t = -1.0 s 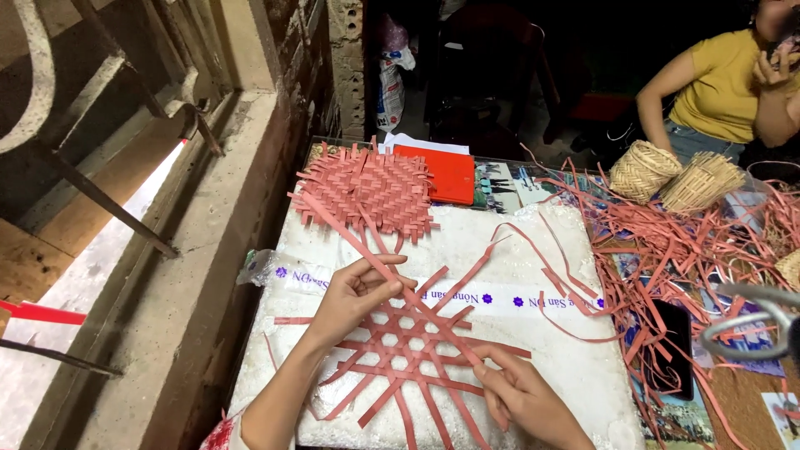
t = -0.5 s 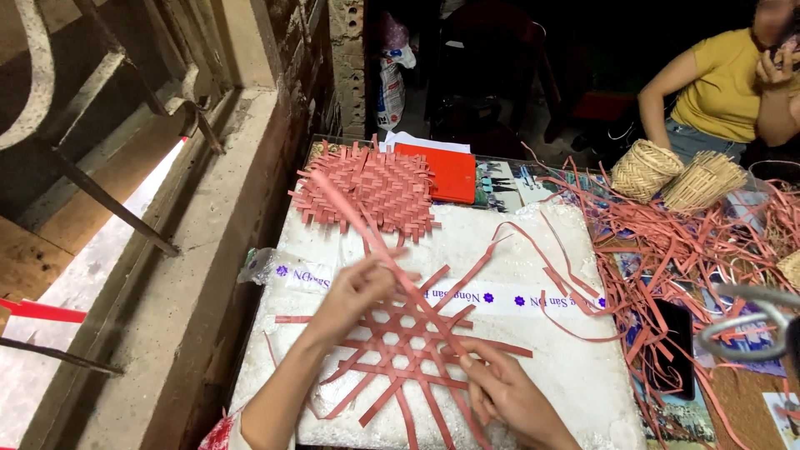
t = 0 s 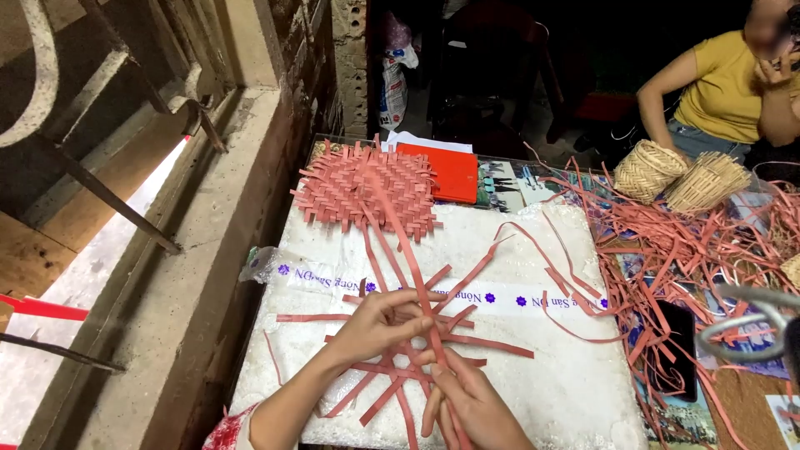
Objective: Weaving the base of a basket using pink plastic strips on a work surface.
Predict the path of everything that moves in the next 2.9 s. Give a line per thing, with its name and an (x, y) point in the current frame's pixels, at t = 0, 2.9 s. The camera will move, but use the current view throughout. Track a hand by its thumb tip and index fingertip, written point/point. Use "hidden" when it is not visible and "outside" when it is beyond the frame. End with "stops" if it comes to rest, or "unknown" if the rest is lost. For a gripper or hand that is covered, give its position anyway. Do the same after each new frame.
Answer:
right hand: (431, 366)/(408, 364) outside/(422, 408)

